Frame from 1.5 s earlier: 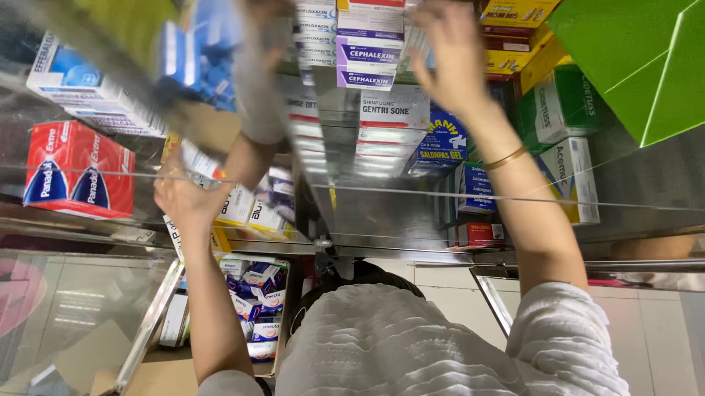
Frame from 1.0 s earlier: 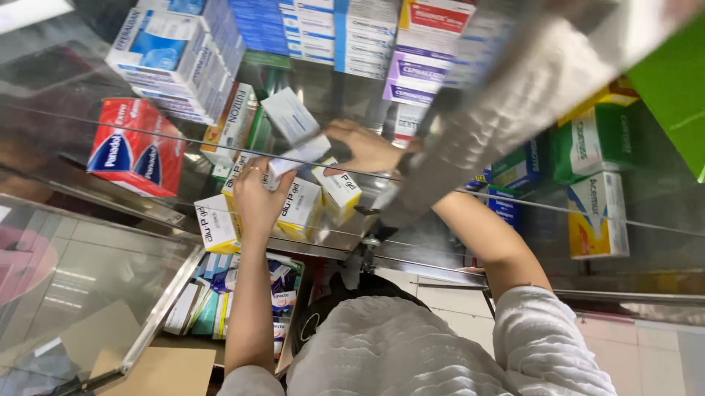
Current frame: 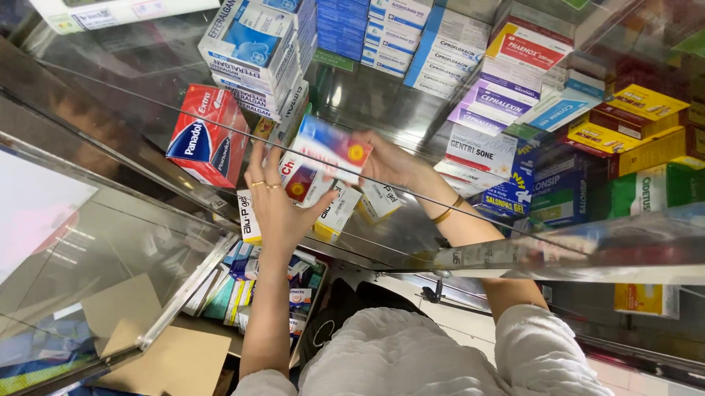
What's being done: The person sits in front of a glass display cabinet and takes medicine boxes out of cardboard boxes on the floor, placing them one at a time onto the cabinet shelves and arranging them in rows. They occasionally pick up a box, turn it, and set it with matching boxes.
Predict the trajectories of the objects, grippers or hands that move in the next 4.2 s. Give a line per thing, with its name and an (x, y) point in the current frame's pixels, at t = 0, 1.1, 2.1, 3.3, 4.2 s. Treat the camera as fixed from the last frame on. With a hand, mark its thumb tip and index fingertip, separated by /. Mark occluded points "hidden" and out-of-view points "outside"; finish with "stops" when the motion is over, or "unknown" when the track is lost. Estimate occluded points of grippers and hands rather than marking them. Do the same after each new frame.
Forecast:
Alpha Choay medicine box: (302, 180) (292, 194) (341, 173) (247, 137) (234, 137)
Alpha Choay medicine box: (331, 148) (298, 170) (333, 160) (260, 133) (252, 133)
left hand: (333, 190)/(277, 144) (315, 194)/(260, 169) (237, 179)/(193, 162) (263, 158)/(243, 152) (285, 169)/(261, 161)
right hand: (355, 136)/(340, 156) (307, 168)/(307, 142) (350, 180)/(335, 151) (310, 164)/(303, 137) (448, 239)/(413, 207)

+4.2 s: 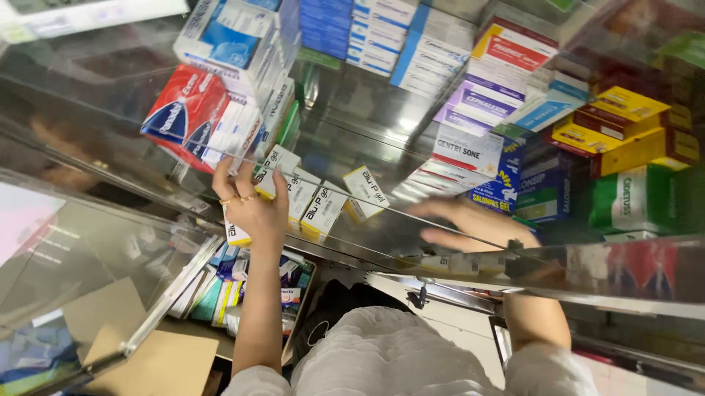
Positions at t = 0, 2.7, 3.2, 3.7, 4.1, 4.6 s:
Alpha Choay medicine box: (242, 130) (227, 134) stops
white and yellow Alu-P gel box: (366, 192) (366, 192) (366, 192) (366, 192) (366, 192) (354, 203)
left hand: (276, 168)/(252, 159) (417, 287)/(431, 241) (422, 282)/(433, 231) (421, 277)/(436, 230) (376, 307)/(355, 272) (299, 265)/(287, 257)

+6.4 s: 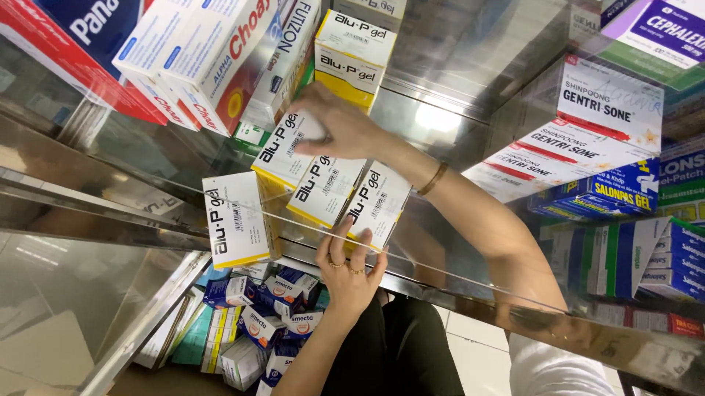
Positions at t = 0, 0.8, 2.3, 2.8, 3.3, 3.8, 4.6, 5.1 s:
white and yellow Alu-P gel box: (289, 148) (312, 151) (343, 84) (345, 78) stops
white and yellow Alu-P gel box: (326, 189) (359, 188) (353, 188) (354, 188) (342, 167) (331, 124) stops
white and yellow Alu-P gel box: (377, 205) (399, 216) (402, 221) (410, 231) (427, 222) (430, 223) (414, 20) outside
left hand: (379, 248)/(369, 232) (388, 255)/(351, 204) (389, 253)/(352, 206) (353, 231)/(342, 207) (380, 200)/(328, 164) (369, 154)/(323, 115) (377, 226)/(356, 202) (376, 228)/(358, 210)
right hand: (302, 149)/(293, 111) (329, 178)/(328, 118) (350, 116)/(374, 74) (427, 249)/(412, 195) (433, 247)/(436, 191) (433, 244)/(439, 190) (411, 50)/outside (379, 1)/outside

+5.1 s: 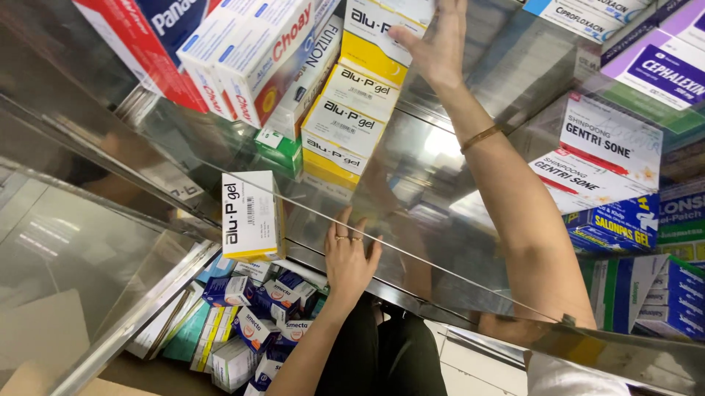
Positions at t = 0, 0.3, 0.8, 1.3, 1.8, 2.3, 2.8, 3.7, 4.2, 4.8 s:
white and yellow Alu-P gel box: (251, 215) (251, 215) (253, 215) (353, 244) (443, 134) (370, 69) (364, 51) (364, 67) stops
left hand: (378, 240)/(361, 221) (374, 239)/(360, 223) (294, 242)/(229, 255) (346, 274)/(306, 226) (358, 260)/(334, 227) (361, 262)/(343, 238) (360, 261)/(345, 239) (356, 272)/(343, 243) (378, 317)/(368, 291) (379, 323)/(372, 302)
right hand: (395, 29)/outside (395, 31)/outside (418, 106)/(438, 71) (380, 271)/(356, 208) (451, 171)/(477, 125) (380, 87)/(411, 37) (374, 73)/(413, 33) (502, 302)/(504, 294) (480, 338)/(483, 330) (498, 353)/(525, 338)

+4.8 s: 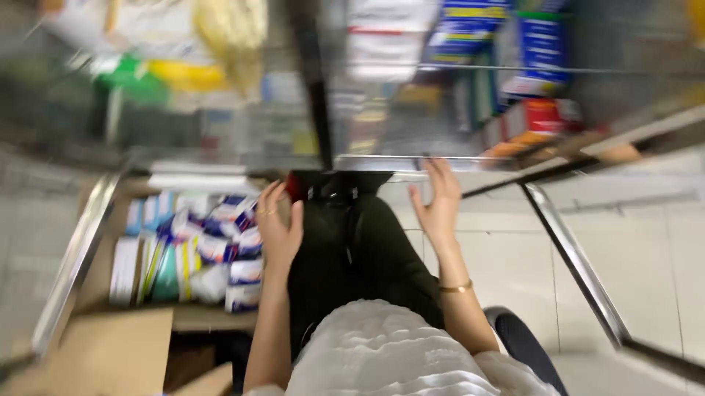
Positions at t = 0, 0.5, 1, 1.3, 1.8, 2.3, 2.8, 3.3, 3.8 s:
blue and white Smecta box: (180, 228) (180, 228) (176, 235) (188, 221) (294, 235) (392, 205) (283, 21) outside hidden
blue and white Smecta box: (224, 220) (224, 220) (224, 220) (224, 220) (224, 220) (224, 220) (224, 220) (214, 230) (212, 229)
left hand: (296, 203)/(281, 185) (223, 244)/(191, 235) (198, 237)/(191, 210) (197, 236)/(178, 218) (273, 257)/(265, 247) (321, 263)/(305, 257) (228, 228)/(200, 215) (221, 223)/(208, 214) (212, 236)/(186, 221)
right hand: (412, 189)/(426, 164) (387, 197)/(399, 164) (388, 206)/(399, 169) (390, 205)/(405, 168) (346, 227)/(334, 199) (390, 214)/(386, 168) (290, 37)/outside outside (282, 13)/outside

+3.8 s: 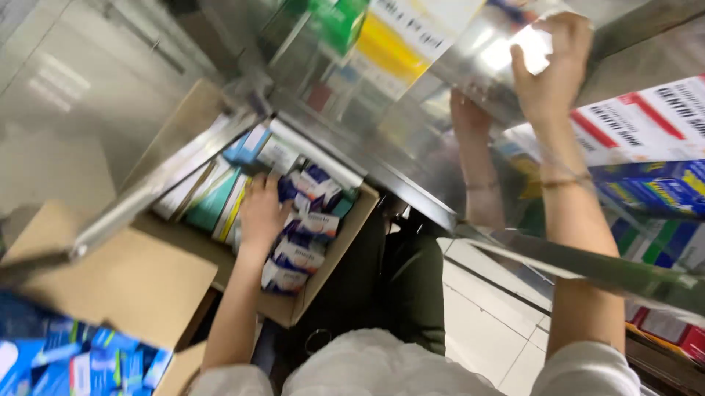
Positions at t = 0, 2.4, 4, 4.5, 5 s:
blue and white Smecta box: (286, 190) hidden outside outside hidden
blue and white Smecta box: (316, 186) (316, 186) outside hidden hidden
left hand: (290, 203)/(276, 176) (314, 198)/(291, 168) (394, 170)/(367, 134) (347, 169)/(328, 144) (288, 202)/(259, 174)

